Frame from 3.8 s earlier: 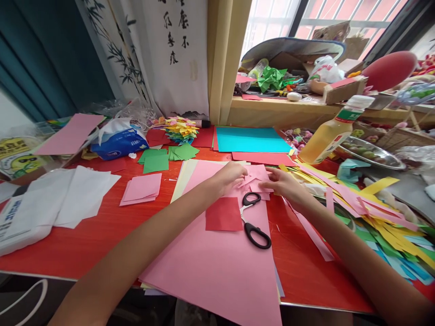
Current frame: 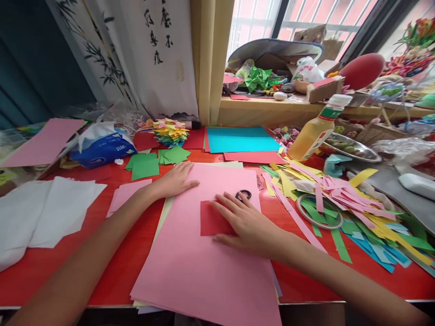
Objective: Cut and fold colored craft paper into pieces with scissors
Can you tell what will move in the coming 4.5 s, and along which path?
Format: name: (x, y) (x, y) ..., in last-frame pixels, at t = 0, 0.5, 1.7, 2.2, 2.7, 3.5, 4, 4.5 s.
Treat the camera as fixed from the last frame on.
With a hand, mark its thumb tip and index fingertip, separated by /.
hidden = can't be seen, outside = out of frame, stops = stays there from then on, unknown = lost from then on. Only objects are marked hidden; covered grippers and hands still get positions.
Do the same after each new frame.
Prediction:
large pink paper sheet: (207, 244) (207, 242) (205, 130) (212, 99) (274, 50) hidden hidden hidden
red paper square: (214, 219) (220, 220) (268, 218) stops
black-handled scissors: (243, 199) (246, 201) (295, 230) stops
teal and green paper sheets: (241, 139) (241, 139) (241, 139) (241, 139) (241, 139) (242, 138) (246, 124) (240, 116)
left hand: (199, 182)/(194, 165) (194, 167)/(194, 155) (145, 141)/(132, 137) (169, 118)/(162, 109) (214, 155)/(216, 148) (218, 148)/(222, 152) (213, 138)/(225, 136) (209, 134)/(221, 129)
right hand: (214, 240)/(212, 203) (221, 239)/(217, 207) (316, 220)/(265, 184) (294, 127)/(281, 127) (342, 99)/(346, 93) unknown

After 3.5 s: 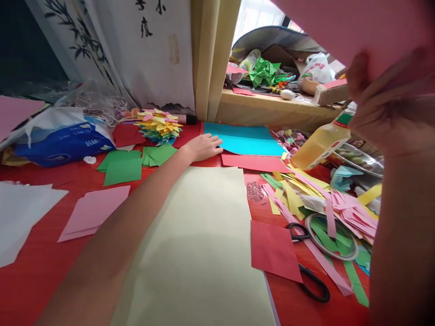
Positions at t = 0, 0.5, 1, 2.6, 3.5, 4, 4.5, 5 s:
teal and green paper sheets: (245, 140) (252, 125) (246, 113) (238, 145) stops
pale yellow-green paper stack: (203, 246) (203, 246) (203, 246) (193, 250) (199, 255) (200, 257) (204, 256) (206, 257)
left hand: (216, 150)/(220, 155) (211, 138)/(224, 136) (207, 132)/(220, 127) (204, 167)/(206, 168) (172, 171)/(170, 176) unknown

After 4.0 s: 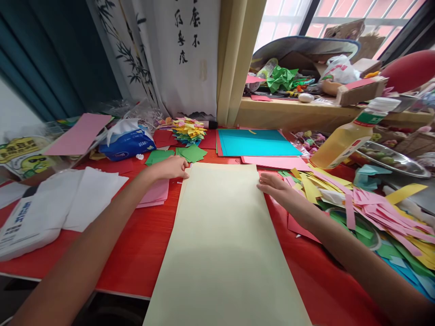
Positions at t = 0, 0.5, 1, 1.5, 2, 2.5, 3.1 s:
pale yellow-green paper stack: (223, 237) (225, 238) (228, 239) (227, 240) (227, 240) (236, 248) (267, 259)
right hand: (259, 184)/(258, 176) (266, 183)/(265, 175) (264, 186)/(263, 171) (262, 187)/(260, 172) (266, 186)/(263, 174) (266, 188)/(262, 176) (270, 194)/(261, 182)

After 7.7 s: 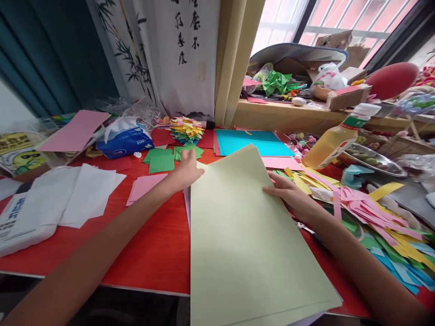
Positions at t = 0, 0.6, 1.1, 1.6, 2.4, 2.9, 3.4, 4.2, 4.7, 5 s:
pale yellow-green paper stack: (245, 237) (242, 231) (244, 146) (260, 133) (253, 144) (254, 144) (253, 209) (257, 180) (254, 144) (258, 149)
lavender paper sheet: (188, 206) (174, 213) (297, 223) (349, 83) (352, 128) (289, 161) (253, 180) (257, 163) hidden hidden
left hand: (205, 167)/(203, 147) (202, 175)/(204, 173) (183, 139)/(182, 134) (198, 142)/(196, 132) (191, 140)/(196, 135) (200, 142)/(197, 131) (188, 166)/(191, 159) (188, 149)/(194, 147) (190, 137)/(190, 127) (196, 149)/(197, 139)
right hand: (264, 189)/(258, 171) (266, 189)/(256, 168) (369, 149)/(312, 149) (295, 164)/(298, 150) (302, 160)/(299, 152) (305, 161)/(307, 148) (308, 185)/(300, 181) (316, 181)/(302, 173) (300, 165)/(297, 153) (301, 164)/(296, 158)

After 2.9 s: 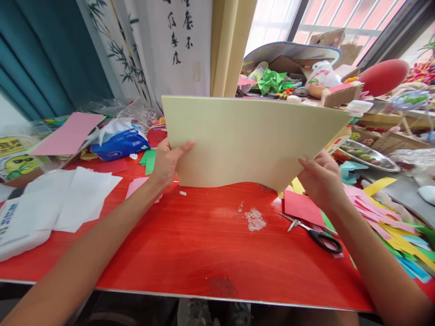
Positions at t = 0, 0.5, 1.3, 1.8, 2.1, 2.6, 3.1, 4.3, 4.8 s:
pale yellow-green paper stack: (248, 143) (248, 208) (251, 179) (249, 143) (253, 148) (256, 217) (247, 230) (224, 243) (218, 240)
lavender paper sheet: (284, 158) (248, 179) (251, 162) hidden hidden hidden hidden (154, 271) (154, 271)
left hand: (195, 143)/(192, 131) (182, 167)/(186, 159) (181, 150)/(188, 147) (185, 138)/(185, 128) (192, 150)/(192, 139) (198, 175)/(203, 164) (201, 170)/(202, 164) (192, 170)/(192, 168) (187, 164)/(193, 166)
right hand: (299, 159)/(301, 146) (302, 183)/(294, 179) (310, 179)/(296, 171) (294, 163)/(291, 151) (295, 162)/(290, 156) (330, 152)/(276, 167) (257, 190)/(258, 182) (258, 185)/(251, 181) (255, 188)/(249, 183)

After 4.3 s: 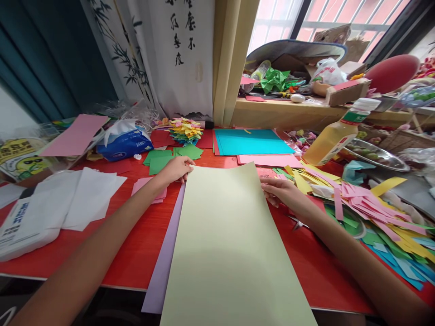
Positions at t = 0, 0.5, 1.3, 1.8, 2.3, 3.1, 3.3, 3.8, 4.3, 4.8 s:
pale yellow-green paper stack: (228, 243) (221, 240) (220, 243) (226, 242) (226, 242) (226, 242) (226, 242) (228, 242) (234, 239) (232, 235)
left hand: (196, 170)/(195, 168) (190, 164)/(196, 166) (198, 166)/(191, 170) (200, 171)/(193, 177) (199, 172)/(193, 176) (199, 172)/(193, 176) (198, 174)/(196, 176) (197, 175)/(197, 176) (202, 169)/(201, 172) (199, 160)/(198, 166)
right hand: (261, 185)/(255, 181) (259, 188)/(252, 183) (252, 202)/(245, 201) (247, 168)/(243, 165) (232, 151)/(230, 151) (262, 166)/(257, 157) (261, 164)/(258, 159) (264, 163)/(262, 164) (258, 159)/(257, 156) (253, 178)/(246, 178)

